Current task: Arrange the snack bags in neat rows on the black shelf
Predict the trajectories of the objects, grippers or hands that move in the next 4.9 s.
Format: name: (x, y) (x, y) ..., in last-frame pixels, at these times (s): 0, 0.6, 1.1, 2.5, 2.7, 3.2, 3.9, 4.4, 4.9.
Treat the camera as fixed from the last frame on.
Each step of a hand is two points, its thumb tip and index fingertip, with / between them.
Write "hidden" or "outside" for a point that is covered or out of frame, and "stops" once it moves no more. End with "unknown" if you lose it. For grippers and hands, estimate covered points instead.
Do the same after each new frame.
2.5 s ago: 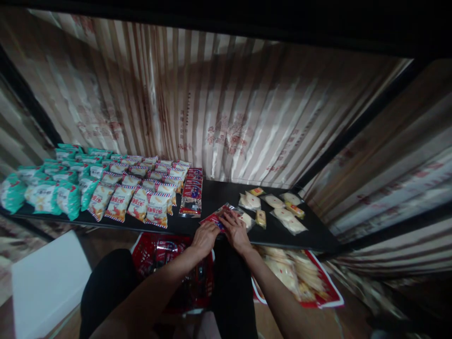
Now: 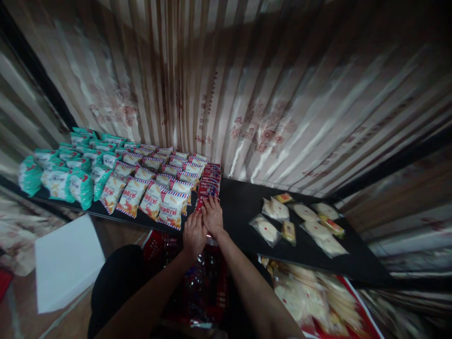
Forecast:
red and clear snack bag: hidden hidden hidden (187, 265) (190, 264) (201, 257) (211, 227) (207, 216) (208, 218)
left hand: (203, 225)/(203, 214) (203, 225)/(203, 215) (199, 268)/(206, 262) (183, 270)/(186, 271) (187, 268)/(190, 269) (183, 269)/(183, 261) (202, 241)/(202, 233) (200, 222)/(201, 215) (199, 225)/(201, 219)
right hand: (204, 208)/(203, 200) (210, 208)/(206, 202) (210, 251)/(206, 245) (190, 282)/(185, 262) (192, 278)/(184, 264) (202, 261)/(201, 263) (216, 233)/(218, 229) (213, 216)/(217, 207) (213, 221)/(213, 214)

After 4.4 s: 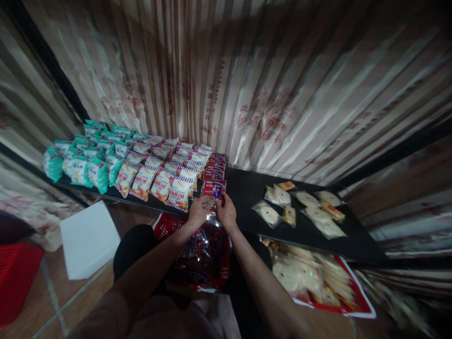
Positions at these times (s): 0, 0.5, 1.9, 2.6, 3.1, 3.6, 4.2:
red and clear snack bag: hidden hidden hidden hidden hidden (192, 249) (177, 248)
left hand: (207, 205)/(208, 199) (206, 207)/(207, 202) (209, 210)/(208, 200) (186, 234)/(191, 232) unknown
right hand: (218, 200)/(222, 192) (218, 204)/(219, 198) (215, 200)/(215, 195) (210, 234)/(207, 232) unknown

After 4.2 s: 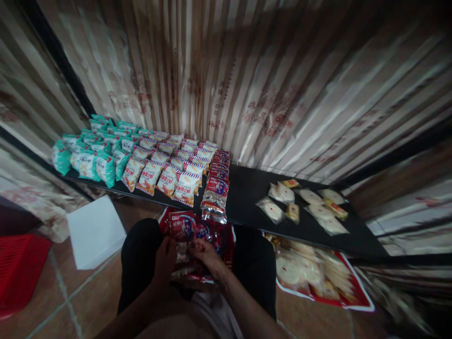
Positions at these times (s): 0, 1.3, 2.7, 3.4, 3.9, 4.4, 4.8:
red and clear snack bag: (182, 242) (221, 181) stops
red and clear snack bag: hidden hidden hidden hidden hidden (196, 241) (184, 244)
left hand: (176, 239)/(176, 244) (218, 182)/(220, 179) (222, 196)/(228, 192) (193, 236)/(197, 232) unknown
right hand: (189, 249)/(194, 250) (229, 181)/(230, 182) (234, 193)/(233, 188) (203, 234)/(203, 234) unknown

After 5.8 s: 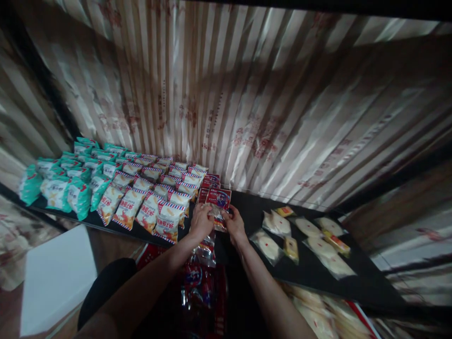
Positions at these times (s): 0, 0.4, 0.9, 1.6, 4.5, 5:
red and clear snack bag: (218, 208) (212, 191) (212, 189) (211, 189) stops
red and clear snack bag: hidden hidden hidden hidden (178, 290) (163, 311)
left hand: (210, 217)/(211, 209) (210, 198)/(212, 194) (212, 195)/(213, 192) (211, 193)/(213, 190) (177, 297)/(180, 289) (145, 313)/(163, 285)
right hand: (222, 210)/(227, 205) (220, 192)/(219, 190) (215, 191)/(216, 190) (213, 188)/(215, 189) (174, 286)/(175, 287) unknown

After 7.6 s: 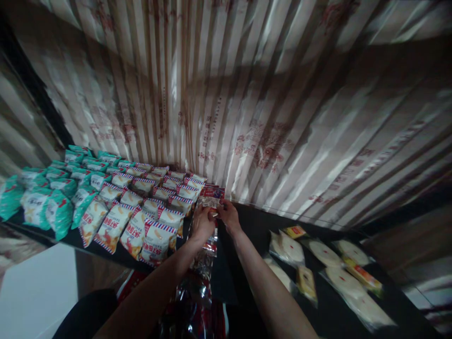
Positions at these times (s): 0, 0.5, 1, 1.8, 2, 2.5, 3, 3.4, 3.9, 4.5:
red and clear snack bag: hidden hidden hidden hidden hidden hidden hidden (177, 330) outside outside
left hand: (209, 214)/(212, 209) (207, 216)/(211, 209) (209, 213)/(210, 207) (210, 222)/(215, 214) (209, 236)/(217, 232) outside (169, 319)/(175, 306) (165, 313)/(173, 302) outside/(171, 329) outside
right hand: (219, 206)/(219, 200) (213, 203)/(215, 201) (211, 202)/(215, 199) (217, 211)/(216, 206) (220, 227)/(215, 221) outside/(180, 335) (183, 323)/(184, 307) (187, 307)/(186, 304) (208, 306)/(197, 308) outside/(201, 326)

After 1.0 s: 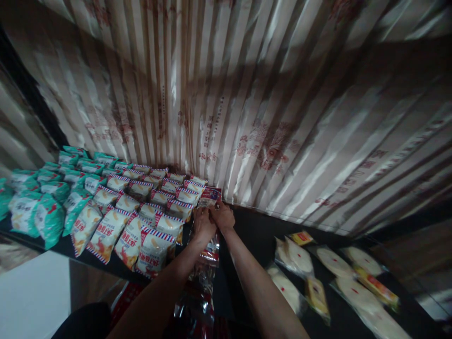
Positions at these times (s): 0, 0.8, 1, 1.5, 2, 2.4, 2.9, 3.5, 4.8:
red and clear snack bag: hidden hidden hidden hidden hidden outside outside outside (240, 288)
left hand: (210, 218)/(212, 211) (212, 229)/(217, 220) (211, 246)/(219, 240) outside (167, 336)/(174, 321) (162, 329)/(172, 315) outside outside (236, 294)/(243, 292)
right hand: (212, 206)/(216, 203) (219, 217)/(218, 211) (222, 235)/(217, 228) outside outside/(183, 320) (187, 322)/(185, 318) (209, 322)/(197, 323) outside (245, 302)/(244, 281)

